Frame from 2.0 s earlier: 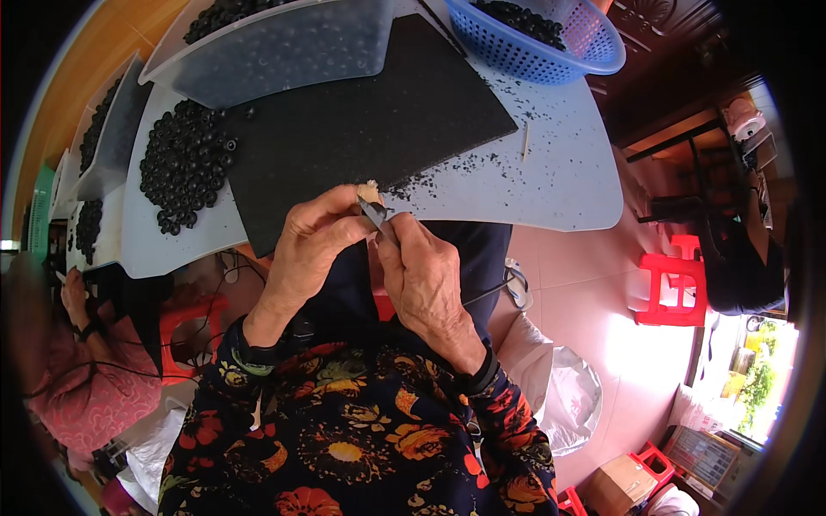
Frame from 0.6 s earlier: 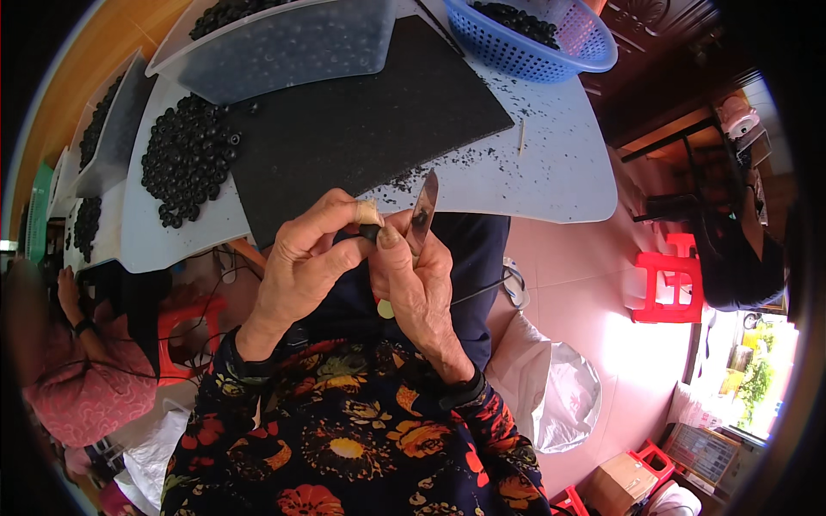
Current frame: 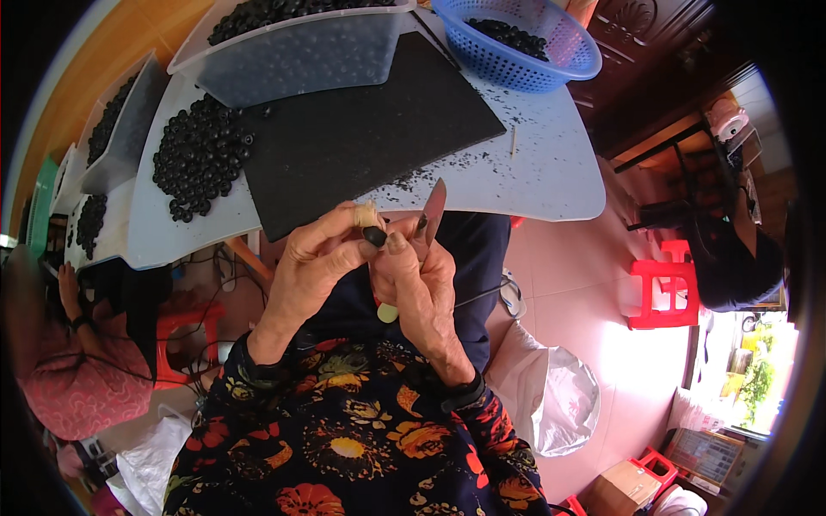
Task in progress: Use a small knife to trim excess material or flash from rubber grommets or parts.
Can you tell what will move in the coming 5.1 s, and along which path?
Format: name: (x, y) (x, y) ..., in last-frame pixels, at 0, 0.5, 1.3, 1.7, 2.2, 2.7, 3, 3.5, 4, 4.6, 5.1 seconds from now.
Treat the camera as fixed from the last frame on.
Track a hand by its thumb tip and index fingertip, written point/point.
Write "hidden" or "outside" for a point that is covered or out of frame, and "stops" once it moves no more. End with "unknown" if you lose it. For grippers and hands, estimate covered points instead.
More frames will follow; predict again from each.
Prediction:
small knife with pale green handle: (421, 243) (410, 261) (402, 258) (382, 255) (386, 248) (401, 246) (420, 239) (494, 104) (308, 113) (318, 123) (365, 173)
black rubber grommet: (374, 236) (369, 228) (371, 237) (362, 234) (361, 255) (359, 240) (352, 237) hidden hidden hidden hidden
black rubber grommet: (267, 111) (267, 111) (267, 111) (267, 111) (267, 111) (267, 111) (267, 111) (267, 111) (267, 111) (313, 138) (319, 188)
left hand: (371, 248)/(383, 224) (366, 240)/(375, 217) (367, 244)/(376, 228) (355, 242)/(366, 227) (352, 256)/(373, 248) (349, 251)/(365, 231) (344, 246)/(362, 229) (323, 209)/(341, 197) (285, 190)/(296, 171) (288, 186)/(298, 170) (314, 194)/(325, 177)
right hand: (395, 235)/(383, 249) (393, 245)/(393, 250) (385, 252)/(393, 252) (374, 258)/(381, 254) (384, 244)/(392, 252) (371, 239)/(368, 254) (386, 235)/(380, 231) (465, 102)/(457, 96) (314, 115)/(307, 104) (319, 145)/(318, 129) (341, 195)/(334, 175)

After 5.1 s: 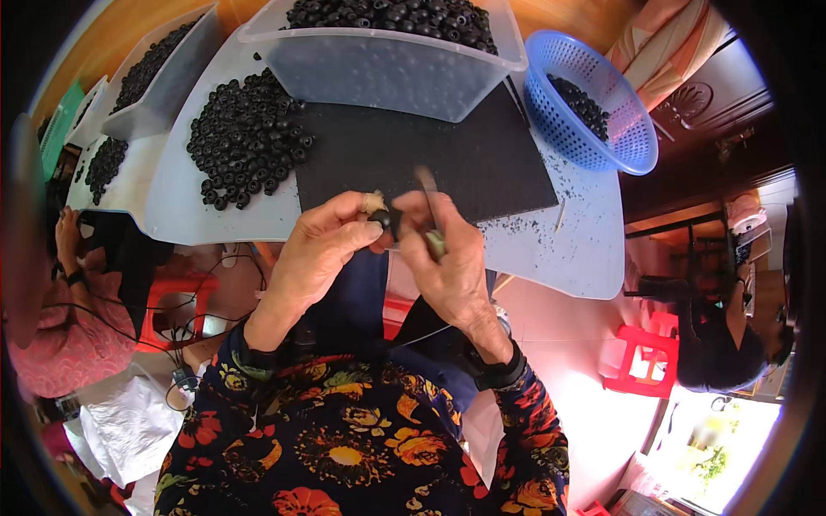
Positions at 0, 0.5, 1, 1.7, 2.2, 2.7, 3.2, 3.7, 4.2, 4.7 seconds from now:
small knife with pale green handle: (432, 222) (409, 251) (403, 256) (431, 233) (439, 249) (435, 274) (402, 266) (437, 257) (454, 245) (512, 221)
black rubber grommet: (379, 221) (396, 233) (396, 234) (394, 271) (391, 251) (392, 246) (393, 244) (397, 252) (406, 250) hidden
left hand: (374, 227)/(387, 210) (391, 242)/(403, 219) (390, 240)/(401, 221) (383, 267)/(401, 249) (384, 260)/(396, 238) (386, 255)/(396, 234) (382, 253)/(396, 234) (391, 261)/(403, 238) (397, 261)/(410, 241) (393, 247)/(401, 222)
right hand: (403, 237)/(402, 216) (406, 258)/(417, 255) (400, 263)/(412, 259) (420, 243)/(428, 249) (408, 247)/(396, 258) (407, 259)/(405, 261) (396, 269)/(407, 261) (414, 254)/(399, 268) (432, 247)/(411, 265) (495, 205)/(479, 217)

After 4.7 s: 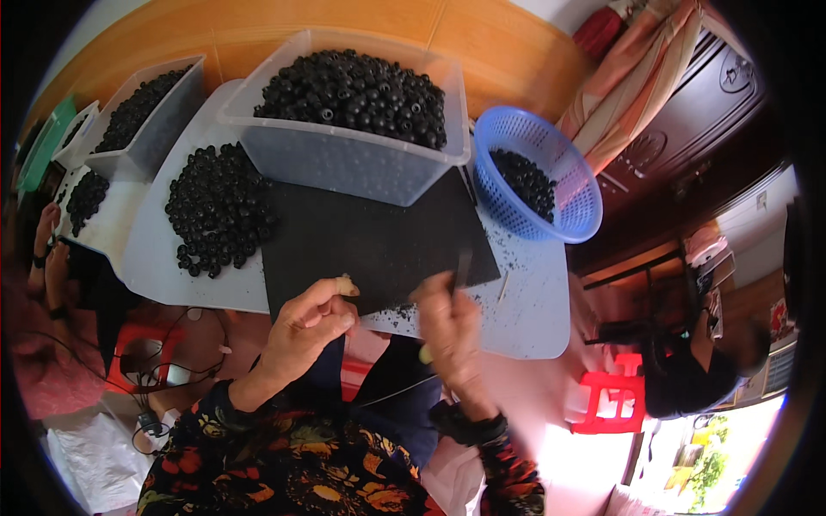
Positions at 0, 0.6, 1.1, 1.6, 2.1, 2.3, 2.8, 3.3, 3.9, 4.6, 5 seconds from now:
small knife with pale green handle: (456, 294) (342, 245) (301, 211) (347, 270) (387, 310) (392, 315) (395, 324) (363, 322) (363, 330) (399, 332) (404, 334)
black rubber grommet: (275, 214) (275, 214) (293, 215) (321, 269) (356, 302) (357, 307) (360, 308) (355, 306) (358, 314) (357, 329) (360, 328)
left hand: (349, 319)/(357, 296) (280, 282)/(290, 273) (299, 290)/(309, 287) (312, 282)/(313, 259) (347, 312)/(356, 292) (348, 318)/(359, 291) (351, 315)/(361, 295) (348, 312)/(362, 294) (348, 321)/(363, 307) (348, 334)/(363, 319) (352, 333)/(363, 315)
right hand: (440, 281)/(427, 291) (326, 250)/(327, 242) (299, 221)/(302, 207) (324, 276)/(321, 264) (367, 308)/(355, 297) (370, 307)/(359, 302) (372, 315)/(370, 309) (363, 329)/(370, 332) (354, 332)/(366, 331) (371, 331)/(364, 335) (375, 331)/(370, 338)

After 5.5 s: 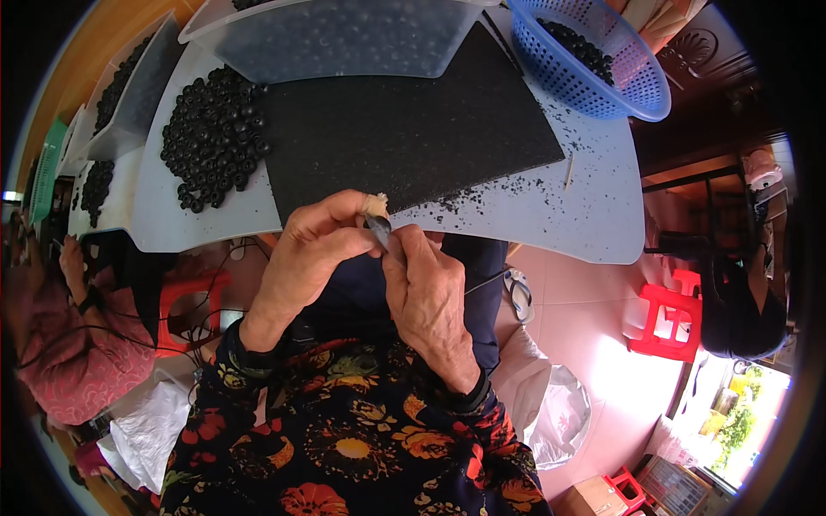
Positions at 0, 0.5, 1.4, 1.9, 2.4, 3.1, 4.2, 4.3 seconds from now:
small knife with pale green handle: (394, 248) (441, 236) (434, 252) (638, 66) (276, 131) (360, 195) (403, 232) (403, 232)
black rubber grommet: (378, 224) (392, 239) (389, 244) hidden hidden hidden hidden hidden
black rubber grommet: (263, 148) (263, 148) hidden hidden (267, 147) (344, 198) (387, 212) (387, 212)
left hand: (367, 238)/(385, 217) (384, 250)/(400, 226) (382, 244)/(401, 232) (349, 222)/(373, 219) (260, 201)/(277, 201) (340, 195)/(354, 184) (378, 219)/(393, 192) (377, 219)/(392, 192)
right hand: (388, 251)/(400, 246) (409, 235)/(393, 242) (399, 247)/(389, 235) (603, 42)/(600, 28) (280, 157)/(287, 134) (361, 208)/(343, 175) (395, 240)/(410, 233) (395, 241)/(410, 233)

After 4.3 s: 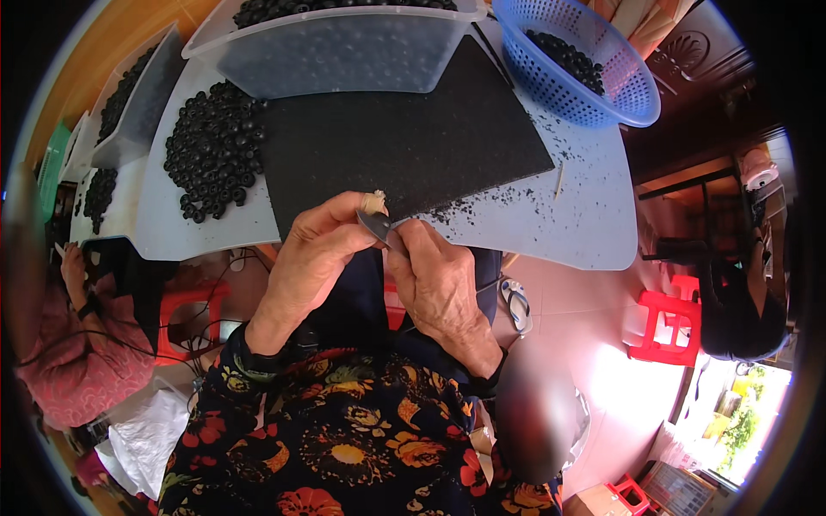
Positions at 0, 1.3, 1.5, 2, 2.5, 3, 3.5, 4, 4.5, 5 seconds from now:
small knife with pale green handle: (395, 243) (405, 227) (398, 234) (387, 239) (426, 266) (401, 250) (401, 247) (420, 237) (416, 242) (618, 58)
black rubber grommet: (378, 223) (358, 223) (354, 221) (360, 221) (389, 228) (385, 228) (383, 232) (384, 236) (389, 235) hidden
left hand: (369, 229)/(384, 203) (333, 225)/(355, 202) (329, 220)/(355, 199) (343, 227)/(364, 200) (381, 243)/(393, 225) (377, 242)/(391, 219) (374, 245)/(390, 221) (378, 255)/(396, 230) (382, 246)/(398, 222) (326, 220)/(339, 219)
right hand: (388, 251)/(402, 244) (402, 237)/(391, 246) (399, 247)/(389, 251) (399, 252)/(392, 247) (404, 257)/(400, 261) (393, 263)/(407, 258) (392, 256)/(407, 252) (395, 239)/(375, 241) (389, 248)/(389, 221) (580, 47)/(576, 34)

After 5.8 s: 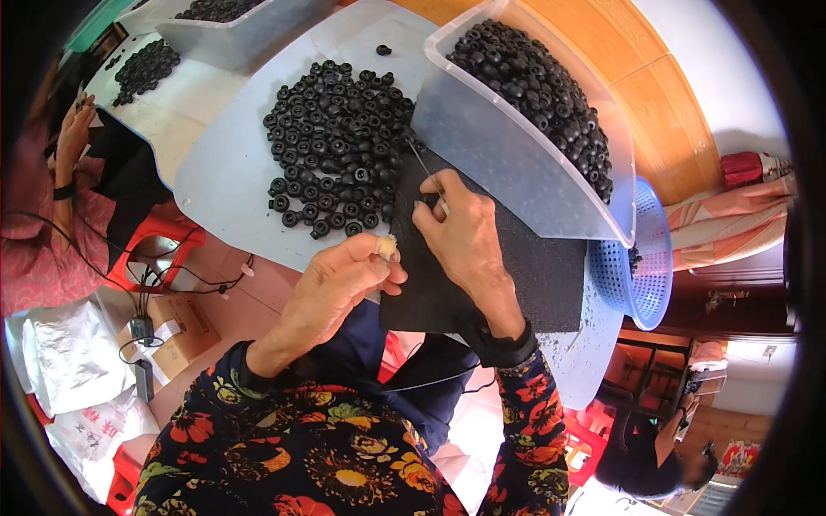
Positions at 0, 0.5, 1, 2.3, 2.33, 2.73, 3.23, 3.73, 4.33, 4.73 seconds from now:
small knife with pale green handle: (436, 191) (479, 296) (506, 329) (461, 343) (461, 343) (459, 338) (494, 365) (480, 364) (460, 357) (486, 353)
black rubber grommet: (429, 200) (444, 296) (468, 320) (464, 327) (464, 327) (473, 348) (468, 347) (467, 348) (464, 343) (461, 344)
left hand: (383, 265)/(398, 261) (434, 290)/(445, 262) (459, 325)/(470, 308) (454, 334)/(471, 319) (453, 335)/(471, 319) (462, 359)/(484, 344) (458, 355)/(483, 335) (455, 356)/(478, 335) (457, 347)/(472, 332) (456, 345)/(469, 324)
right hand: (424, 207)/(435, 193) (445, 305)/(445, 286) (487, 322)/(470, 309) (453, 346)/(466, 345) (452, 346)/(466, 345) (450, 345)/(462, 344) (480, 360)/(458, 365) (468, 353)/(456, 357) (452, 353)/(456, 352) (465, 349)/(472, 336)

